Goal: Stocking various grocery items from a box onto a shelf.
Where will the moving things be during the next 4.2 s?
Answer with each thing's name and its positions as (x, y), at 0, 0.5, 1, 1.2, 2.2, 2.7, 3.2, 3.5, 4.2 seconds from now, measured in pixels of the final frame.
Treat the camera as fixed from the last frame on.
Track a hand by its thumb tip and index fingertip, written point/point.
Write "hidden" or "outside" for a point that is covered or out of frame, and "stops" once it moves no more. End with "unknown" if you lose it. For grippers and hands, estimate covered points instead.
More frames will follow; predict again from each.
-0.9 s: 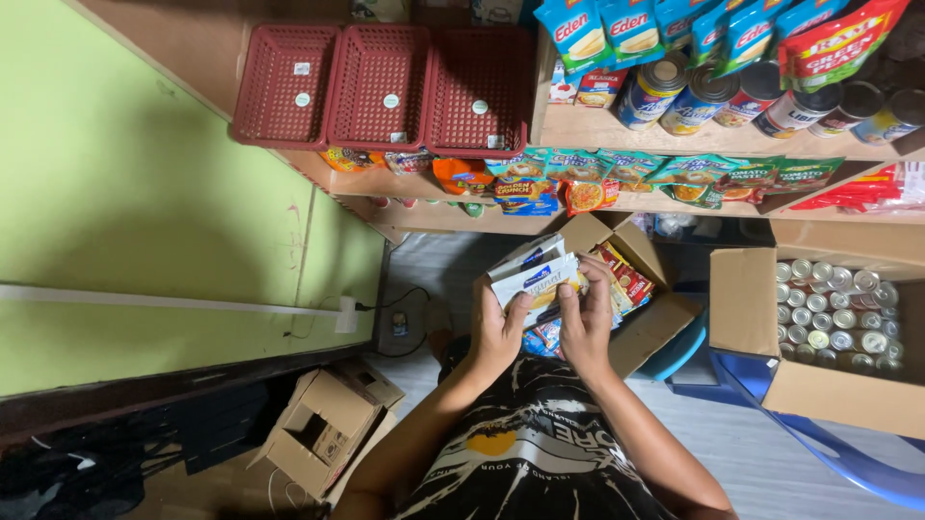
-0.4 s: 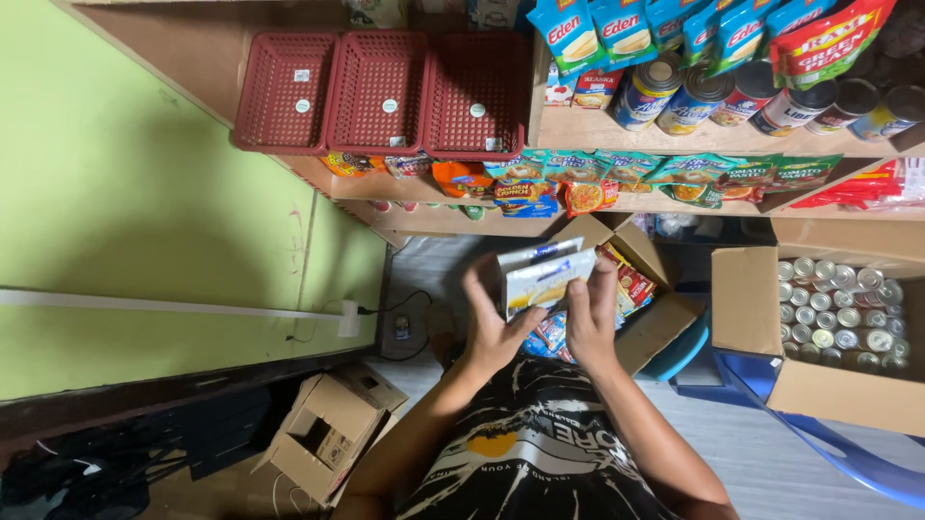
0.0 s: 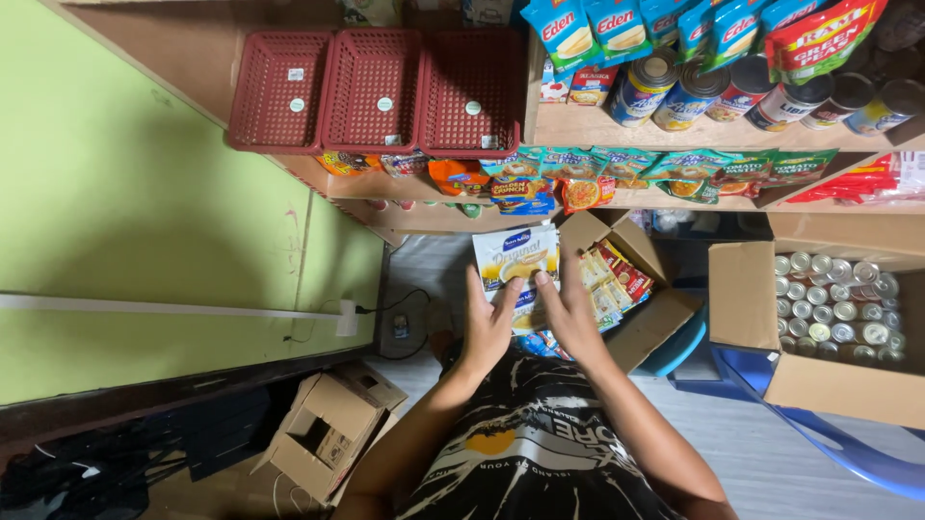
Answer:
bundle of white and yellow coffee sachets: (517, 272) (515, 264) (455, 250) (424, 237) (356, 185) (340, 177) (386, 253) (403, 254) (393, 211)
left hand: (518, 281)/(505, 262) (522, 285)/(479, 248) (475, 273)/(431, 245) (450, 272)/(398, 235) (353, 225)/(376, 217) (304, 204)/(358, 173) (365, 250)/(419, 255) (383, 236)/(426, 263) (369, 188)/(369, 177)
right hand: (537, 275)/(555, 241) (539, 265)/(540, 245) (469, 248)/(477, 223) (454, 226)/(445, 215) (365, 184)/(354, 155) (386, 178)/(380, 166) (407, 244)/(377, 181) (408, 236)/(401, 196) (410, 214)/(423, 176)

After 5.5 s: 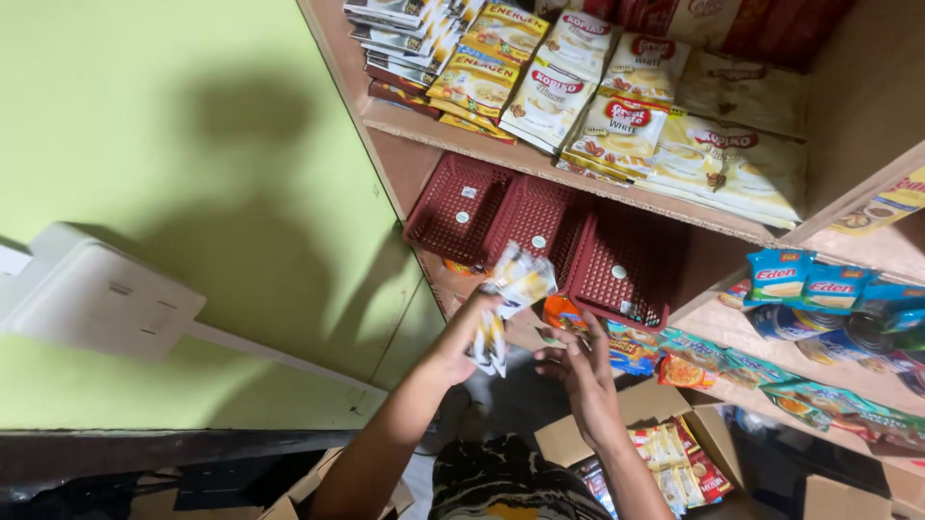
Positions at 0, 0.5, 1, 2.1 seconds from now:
bundle of white and yellow coffee sachets: (506, 303) (463, 69) outside outside
left hand: (501, 305)/(511, 293) (466, 89)/(419, 40) outside outside
right hand: (573, 345)/(580, 310) (567, 358)/(577, 322) (555, 366)/(562, 331) (550, 360)/(548, 331)

